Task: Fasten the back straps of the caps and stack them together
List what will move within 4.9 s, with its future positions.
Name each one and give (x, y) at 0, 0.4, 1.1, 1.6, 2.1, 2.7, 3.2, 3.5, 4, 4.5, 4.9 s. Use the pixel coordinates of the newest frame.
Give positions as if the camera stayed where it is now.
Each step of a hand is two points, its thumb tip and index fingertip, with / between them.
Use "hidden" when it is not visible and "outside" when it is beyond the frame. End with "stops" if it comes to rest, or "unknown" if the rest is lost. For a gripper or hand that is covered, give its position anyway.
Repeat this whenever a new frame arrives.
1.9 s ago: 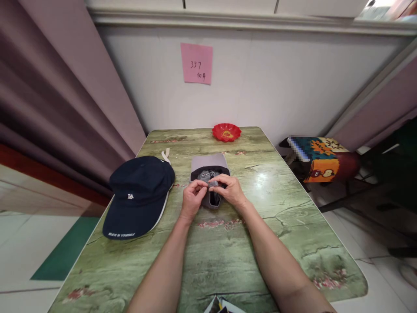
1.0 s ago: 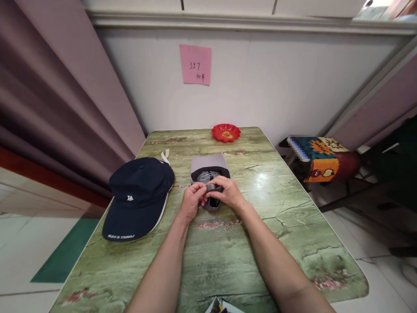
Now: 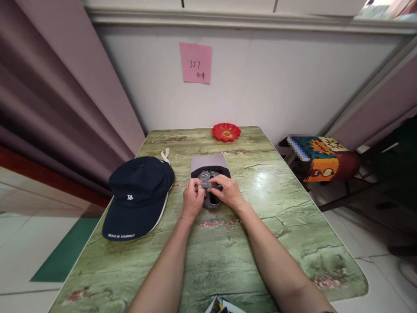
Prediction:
left hand: (204, 188)/(201, 187) (205, 177)/(204, 178) (208, 177)/(206, 177) (204, 174)/(202, 178) (207, 181)/(206, 173) (212, 182)/(211, 177) stops
right hand: (210, 189)/(207, 183) (211, 179)/(209, 173) (209, 178)/(208, 172) (209, 179)/(207, 175) (210, 181)/(209, 170) (213, 177)/(210, 170) (215, 175)/(214, 171) (215, 175)/(215, 171) (214, 176)/(209, 171) (212, 179)/(210, 180) (212, 178)/(210, 180)

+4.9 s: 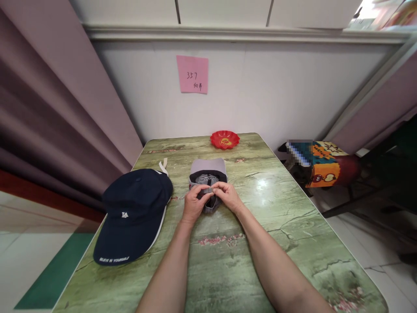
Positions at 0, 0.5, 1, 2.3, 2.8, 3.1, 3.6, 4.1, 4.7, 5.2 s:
left hand: (211, 192)/(210, 189) (212, 194)/(210, 189) (213, 193)/(210, 190) (208, 190)/(205, 191) (205, 188)/(203, 189) (209, 192)/(208, 184) (211, 193)/(209, 191) (211, 191)/(208, 196) (211, 192)/(211, 197) (211, 193)/(208, 200)
right hand: (213, 190)/(211, 192) (213, 190)/(212, 192) (213, 190)/(212, 192) (207, 194)/(206, 188) (210, 192)/(209, 182) (216, 187)/(212, 185) (217, 189)/(211, 186) (217, 188)/(211, 185) (212, 190)/(210, 193) (209, 188)/(213, 200)

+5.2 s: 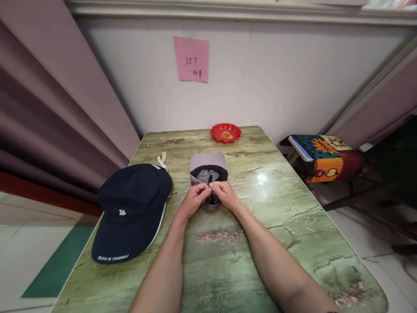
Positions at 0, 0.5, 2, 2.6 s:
left hand: (212, 189)/(209, 196) (214, 191)/(213, 197) (196, 184)/(199, 180) (208, 187)/(206, 185)
right hand: (210, 185)/(214, 196) (210, 186)/(210, 200) (226, 172)/(225, 178) (210, 183)/(208, 181)

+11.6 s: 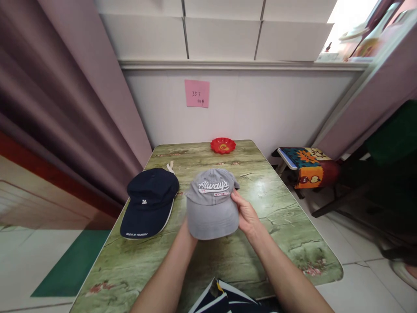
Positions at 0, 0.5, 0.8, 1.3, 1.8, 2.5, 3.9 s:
gray baseball cap: (212, 200) (214, 179) (215, 193) (222, 176) (259, 172) (264, 182) (265, 185)
right hand: (230, 196)/(228, 188) (229, 179)/(229, 176) (232, 200)/(230, 199) (233, 181)/(234, 177) (273, 179)/(274, 177) (276, 201)/(279, 205) (246, 221)/(251, 227)

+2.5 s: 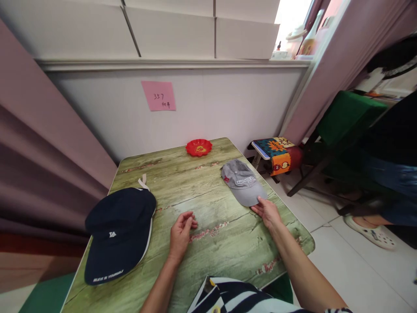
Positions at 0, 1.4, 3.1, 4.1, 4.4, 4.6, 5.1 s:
navy baseball cap: (120, 231) (120, 231) (124, 231) (183, 208) (189, 192) (194, 202) (198, 208)
left hand: (192, 217)/(193, 214) (193, 222)/(194, 220) (102, 205)/(93, 209) (153, 189)/(154, 193) (168, 190)/(164, 175) (175, 205)/(175, 196) (183, 235)/(190, 231)
right hand: (256, 197)/(259, 200) (231, 224)/(237, 229) (203, 205)/(206, 209) (205, 190)/(202, 182) (208, 182)/(205, 173) (213, 195)/(208, 191) (222, 211)/(215, 211)

